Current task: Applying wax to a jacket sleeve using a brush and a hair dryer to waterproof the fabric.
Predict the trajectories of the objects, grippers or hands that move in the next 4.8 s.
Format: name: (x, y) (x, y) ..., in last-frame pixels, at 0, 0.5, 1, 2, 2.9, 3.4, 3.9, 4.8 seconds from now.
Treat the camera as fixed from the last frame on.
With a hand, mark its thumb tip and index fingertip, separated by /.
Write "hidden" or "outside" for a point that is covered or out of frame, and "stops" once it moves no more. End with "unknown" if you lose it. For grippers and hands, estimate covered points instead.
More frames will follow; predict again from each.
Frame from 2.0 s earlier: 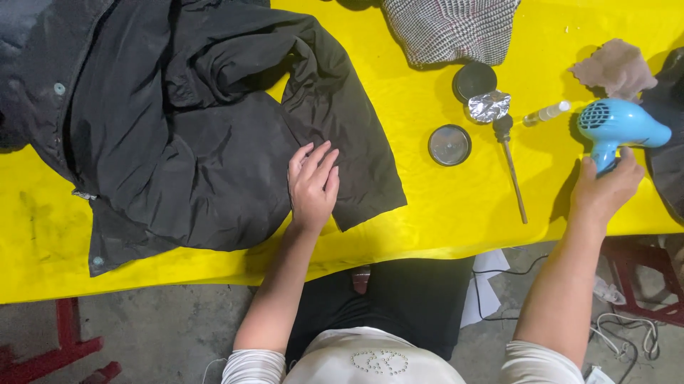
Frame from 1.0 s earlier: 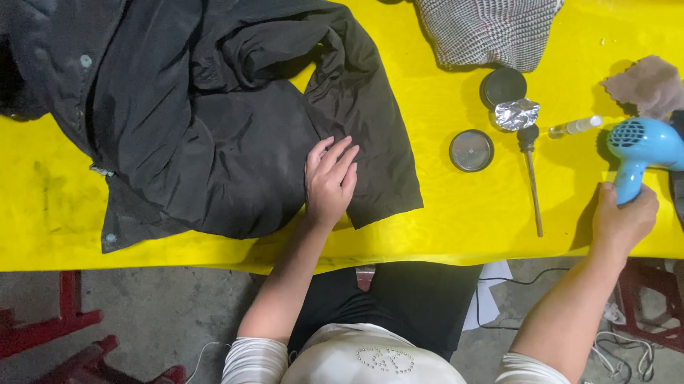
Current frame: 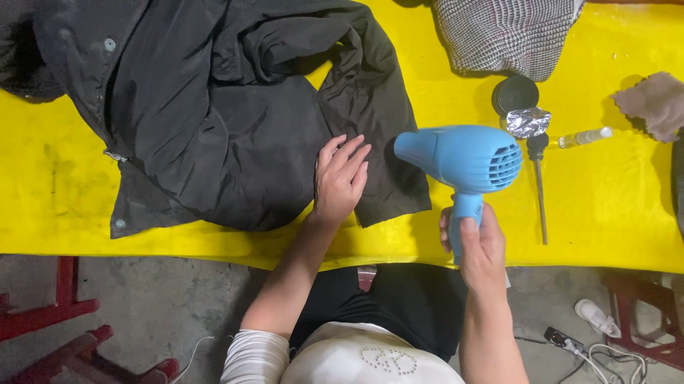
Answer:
blue hair dryer: (466, 166) (459, 141) (464, 182) (486, 171) (681, 166) (650, 150) (652, 150) (641, 150)
left hand: (366, 159)/(372, 147) (365, 160)/(372, 146) (369, 157)/(370, 145) (343, 157)/(356, 141) (351, 151)/(360, 140) stops
right hand: (471, 218)/(453, 202) (464, 194)/(446, 182) (468, 237)/(462, 220) (487, 226)/(479, 202) (646, 196)/(675, 199) (615, 180)/(652, 183) (619, 183)/(653, 183) (546, 165)/(575, 168)

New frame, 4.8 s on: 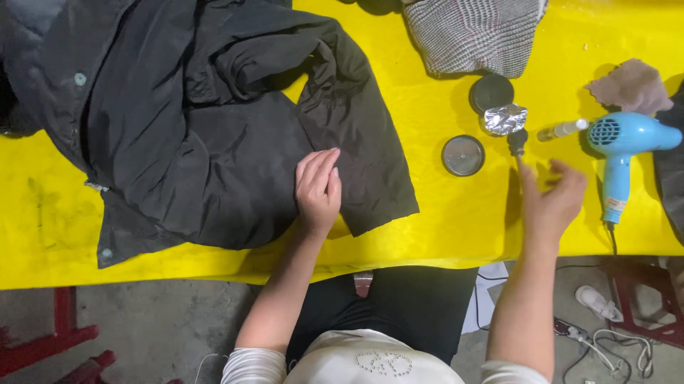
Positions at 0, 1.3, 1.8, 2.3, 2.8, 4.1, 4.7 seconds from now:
long-handled wax brush: (519, 159) (482, 119) (377, 141) (403, 151) (404, 164) (440, 195) (431, 186)
left hand: (330, 165)/(339, 152) (331, 167)/(336, 152) (340, 136)/(331, 114) (336, 135)/(335, 125) (329, 132)/(333, 127) (320, 132)/(326, 126) (378, 227)/(372, 209)
right hand: (525, 161)/(554, 162) (496, 153)/(493, 138) (415, 167)/(403, 151) (432, 176)/(424, 162) (432, 184)/(424, 173) (467, 215)/(463, 203) (454, 207)/(449, 196)

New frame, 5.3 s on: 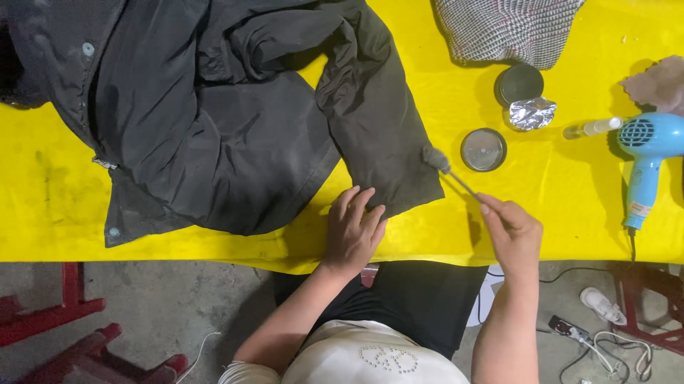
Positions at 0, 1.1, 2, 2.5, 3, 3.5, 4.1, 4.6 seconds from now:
long-handled wax brush: (462, 182) (444, 209) (463, 211) (552, 124) (545, 120) (507, 150) (420, 151) (453, 167)
left hand: (387, 218)/(383, 206) (379, 232)/(378, 219) (366, 241)/(362, 232) (404, 224)/(407, 205) (402, 222)/(404, 205) (403, 218)/(404, 201) (373, 229)/(376, 215) (370, 228)/(373, 214)
right hand: (482, 208)/(478, 198) (469, 218)/(458, 209) (487, 236)/(481, 221) (564, 154)/(561, 134) (551, 146)/(556, 129) (527, 184)/(520, 171) (441, 170)/(438, 164) (476, 183)/(470, 173)

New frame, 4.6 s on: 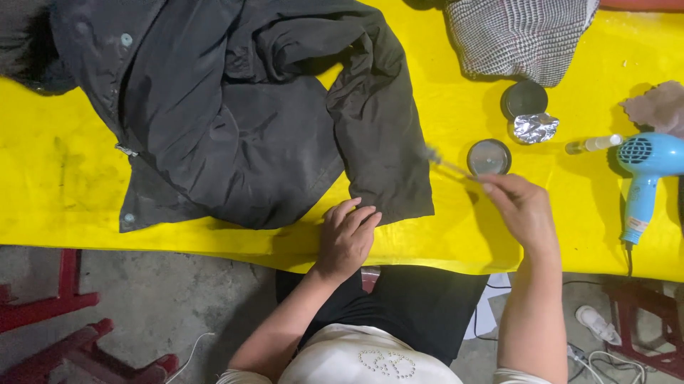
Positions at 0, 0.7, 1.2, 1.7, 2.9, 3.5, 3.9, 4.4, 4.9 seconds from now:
long-handled wax brush: (460, 172) (458, 145) (468, 196) (435, 173) (436, 197) (455, 214) (550, 187) (525, 191) (525, 191)
right hand: (481, 187)/(476, 178) (473, 169)/(469, 159) (487, 219)/(479, 209) (453, 188)/(445, 180) (453, 209)/(445, 203) (469, 226)/(461, 220) (554, 225)/(553, 210) (539, 210)/(547, 207) (597, 154)/(644, 144)

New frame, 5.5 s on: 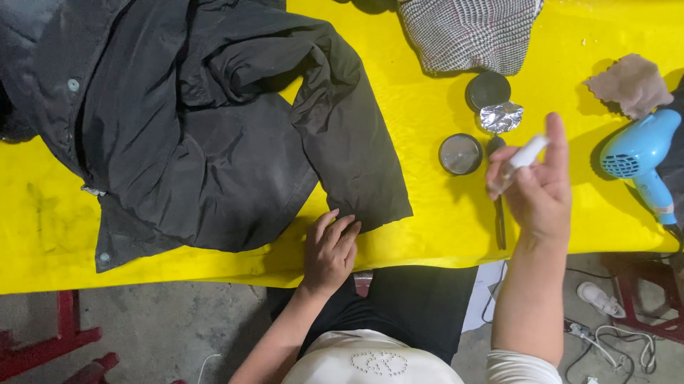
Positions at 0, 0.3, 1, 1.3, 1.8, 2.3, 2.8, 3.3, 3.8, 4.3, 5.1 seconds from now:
small clear spray bottle: (518, 163) (435, 172) (401, 182) (401, 184) (416, 181) (374, 158) (421, 169) (416, 167) (462, 164) (522, 159) (547, 128)
right hand: (521, 170)/(547, 117) (438, 185)/(444, 132) (401, 192)/(394, 154) (399, 195)/(395, 156) (422, 184)/(417, 146) (379, 169)/(364, 149) (411, 177)/(409, 150) (412, 179)/(402, 163) (396, 187)/(381, 167) (516, 156)/(542, 140) (531, 128)/(597, 108)

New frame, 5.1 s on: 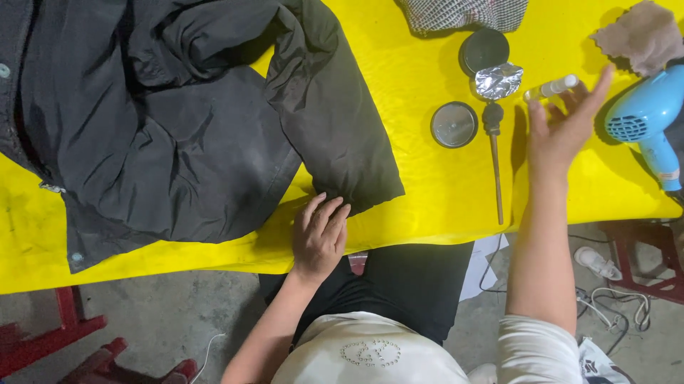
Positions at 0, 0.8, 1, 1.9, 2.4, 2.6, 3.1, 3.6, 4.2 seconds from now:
blue hair dryer: (648, 113) (650, 118) (666, 204) (426, 151) (411, 158) (384, 122) (426, 126) (539, 113) (638, 102)
right hand: (530, 92)/(604, 65) (638, 151)/(663, 144) (653, 189)/(664, 184) (445, 197)/(445, 157) (445, 199)/(447, 178) (419, 173)/(421, 151) (452, 173)/(456, 147) unknown

